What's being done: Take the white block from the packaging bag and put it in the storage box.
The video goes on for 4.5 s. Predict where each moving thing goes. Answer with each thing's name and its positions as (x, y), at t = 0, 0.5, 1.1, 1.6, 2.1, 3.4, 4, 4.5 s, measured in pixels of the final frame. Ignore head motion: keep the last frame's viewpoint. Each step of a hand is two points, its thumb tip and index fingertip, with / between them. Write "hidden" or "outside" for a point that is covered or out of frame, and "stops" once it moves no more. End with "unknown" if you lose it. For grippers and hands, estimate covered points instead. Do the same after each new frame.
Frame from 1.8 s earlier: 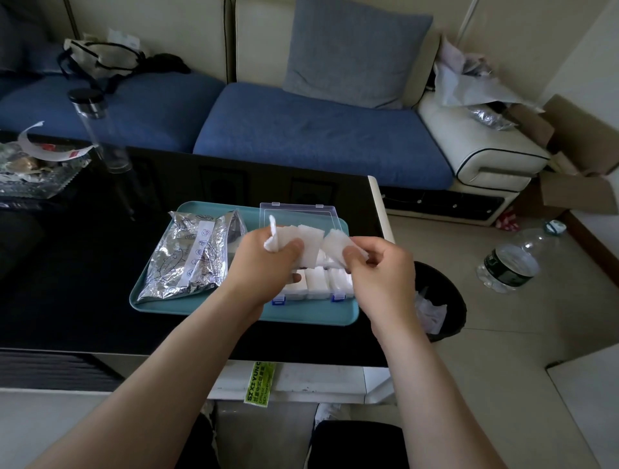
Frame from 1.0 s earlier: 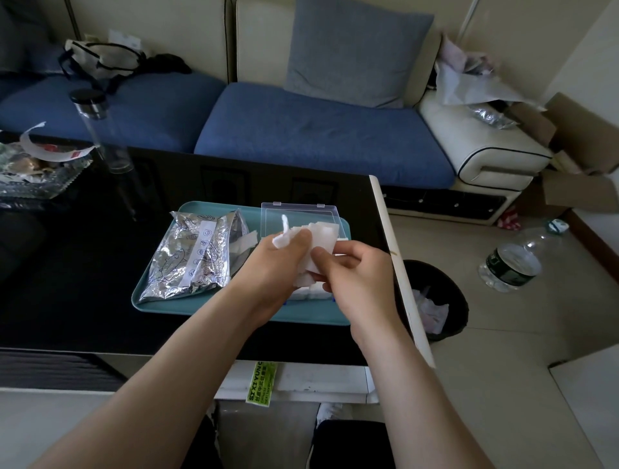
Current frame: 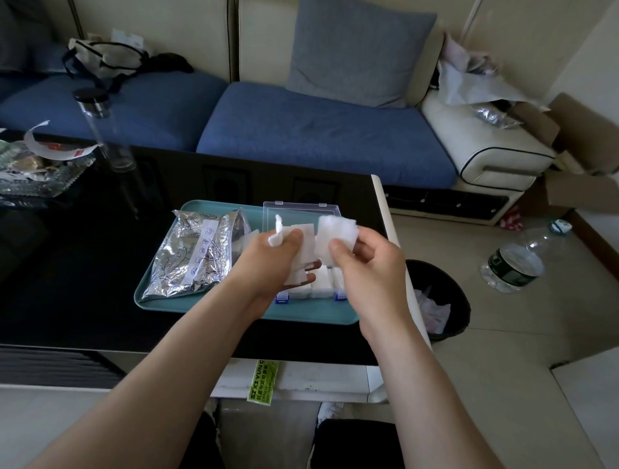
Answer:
stack of white cotton pads: (313, 244) (311, 260) (316, 266) (319, 261) (314, 263) (319, 255) (315, 244) (311, 244)
left hand: (297, 232)/(310, 237) (315, 257)/(317, 255) (316, 284)/(323, 292) (316, 274)/(317, 264) (307, 261)/(327, 254) (298, 260)/(324, 256) (300, 246)/(304, 232) (294, 227)/(320, 229)
right hand: (336, 242)/(339, 226) (296, 289)/(319, 215) (310, 264)/(302, 228) (354, 242)/(342, 235) (323, 259)/(331, 250) (327, 251)/(334, 233) (335, 249)/(336, 237) (320, 247)/(328, 233)

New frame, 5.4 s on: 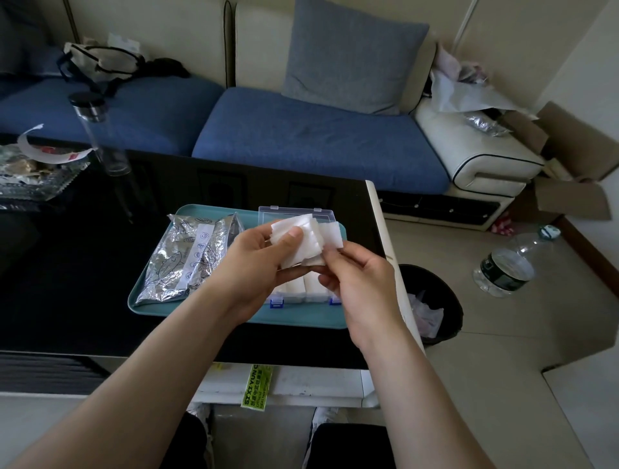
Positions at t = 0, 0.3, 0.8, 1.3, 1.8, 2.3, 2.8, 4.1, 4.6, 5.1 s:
stack of white cotton pads: (303, 241) (293, 243) (307, 242) (307, 240) (306, 256) (305, 258) (318, 254) (333, 280) stops
left hand: (295, 231)/(304, 231) (287, 233)/(288, 237) (282, 229)/(302, 234) (288, 232)/(300, 228) (301, 229)/(312, 246) (293, 244)/(306, 247) (320, 267)/(317, 254) (314, 297)/(331, 283) (314, 298)/(332, 286) (272, 247)/(286, 242)
right hand: (325, 250)/(322, 242) (346, 243)/(347, 236) (313, 256)/(314, 251) (326, 247)/(315, 253) (312, 264)/(316, 269) (310, 254)/(306, 246) (321, 255)/(323, 243) (331, 271)/(345, 267) (341, 278)/(340, 269) (340, 270)/(340, 269)

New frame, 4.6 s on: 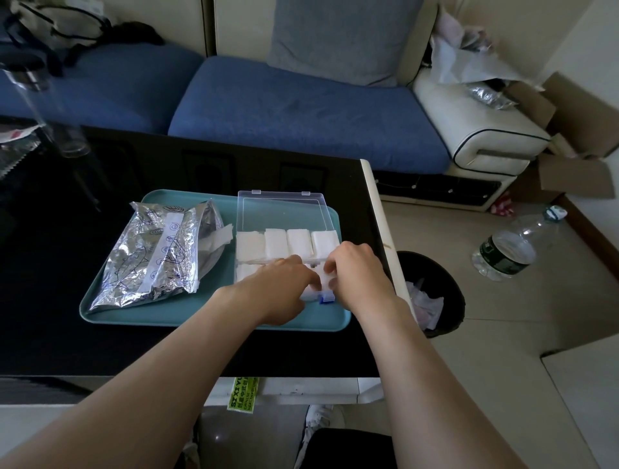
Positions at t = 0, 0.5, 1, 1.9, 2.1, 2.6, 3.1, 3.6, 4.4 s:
stack of white cotton pads: (218, 239) (218, 239) (218, 239) (206, 251) (204, 246) (202, 205) (236, 195) (287, 202) (283, 206)
left hand: (302, 298)/(322, 283) (251, 240)/(268, 233) (220, 251)/(200, 223) (202, 262)/(201, 256) (208, 258)/(199, 244) (212, 210)/(194, 202) (239, 205)/(238, 192) (279, 197)/(296, 200) (285, 223)/(296, 208)
right hand: (333, 274)/(332, 262) (331, 264)/(332, 263) (243, 234)/(240, 219) (227, 249)/(214, 236) (226, 237)/(216, 228) (229, 198)/(229, 194) (317, 175)/(311, 162) (306, 194)/(301, 184) (291, 206)/(291, 176)

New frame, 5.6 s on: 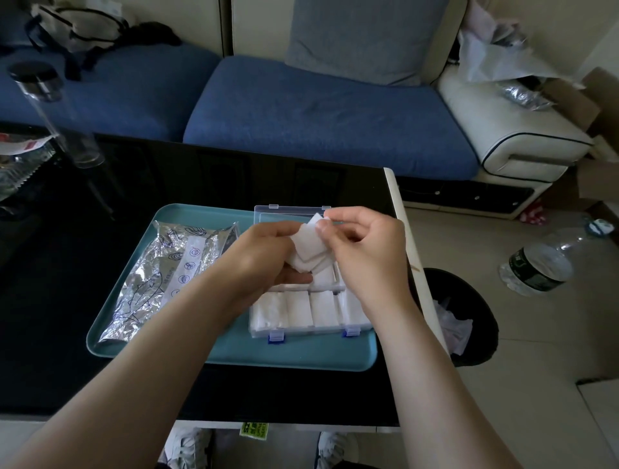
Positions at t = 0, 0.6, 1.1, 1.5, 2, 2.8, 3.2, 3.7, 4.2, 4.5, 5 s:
stack of white cotton pads: (309, 244) (306, 246) (290, 235) (288, 229) (284, 233) (302, 244) (298, 249) (303, 245) (314, 246) (310, 248) (308, 253)
left hand: (289, 248)/(318, 240) (288, 256)/(314, 241) (282, 244)/(300, 234) (314, 255)/(299, 232) (292, 254)/(281, 237) (302, 249)/(318, 248) (292, 231)/(311, 237) (309, 250)/(322, 255) (304, 226)/(330, 242) (305, 222)/(332, 238) (307, 226)/(324, 252)
right hand: (322, 222)/(327, 214) (280, 274)/(302, 220) (318, 239)/(309, 229) (313, 234)/(308, 231) (356, 214)/(346, 201) (320, 225)/(316, 214) (274, 279)/(294, 223) (292, 266)/(300, 217) (282, 262)/(323, 220) (292, 266)/(318, 248) (312, 247)/(322, 240)

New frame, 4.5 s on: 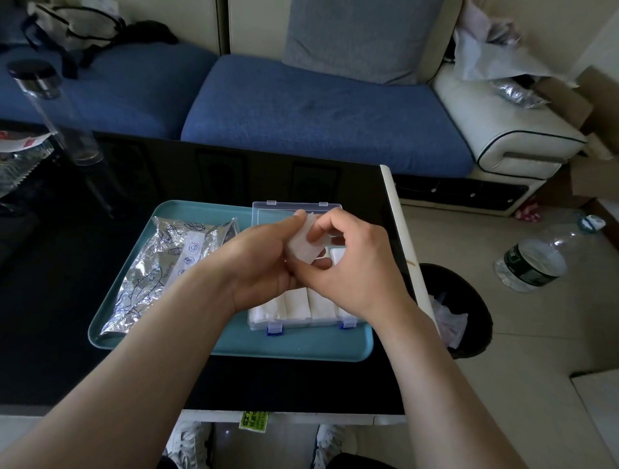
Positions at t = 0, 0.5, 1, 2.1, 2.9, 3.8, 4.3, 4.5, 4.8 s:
stack of white cotton pads: (307, 240) (305, 245) (298, 249) (315, 300) stops
left hand: (302, 216)/(328, 231) (304, 219)/(321, 245) (304, 225)/(321, 244) (286, 315)/(307, 295) (288, 270)/(300, 275) (158, 253)/(146, 243) (170, 238)/(157, 248) (162, 237)/(155, 248) (163, 243)/(150, 250)
right hand: (290, 258)/(315, 240) (309, 240)/(319, 233) (310, 238)/(314, 217) (307, 297)/(327, 275) (336, 286)/(326, 287) (219, 283)/(207, 286) (212, 292)/(198, 275) (211, 300)/(197, 273) (215, 298)/(201, 274)

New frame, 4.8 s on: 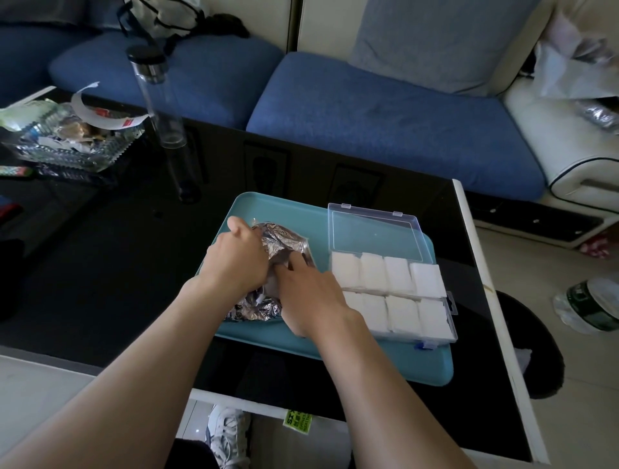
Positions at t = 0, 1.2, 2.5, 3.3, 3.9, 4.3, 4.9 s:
stack of white cotton pads: hidden (270, 281) (279, 257) (355, 204) (409, 226) (397, 239) (378, 254)
silver foil packaging bag: (262, 274) (258, 272) (257, 271) (253, 262) stops
left hand: (256, 236)/(243, 240) (248, 230)/(237, 236) (243, 240)/(255, 215) (329, 202)/(338, 207) (373, 214)/(372, 221) (379, 223)/(389, 233) (380, 240)/(383, 254)
right hand: (294, 297)/(280, 270) (287, 289)/(275, 264) (284, 253)/(290, 258) (360, 212)/(355, 203) (424, 232)/(425, 224) (415, 237)/(405, 222) (357, 282)/(394, 210)

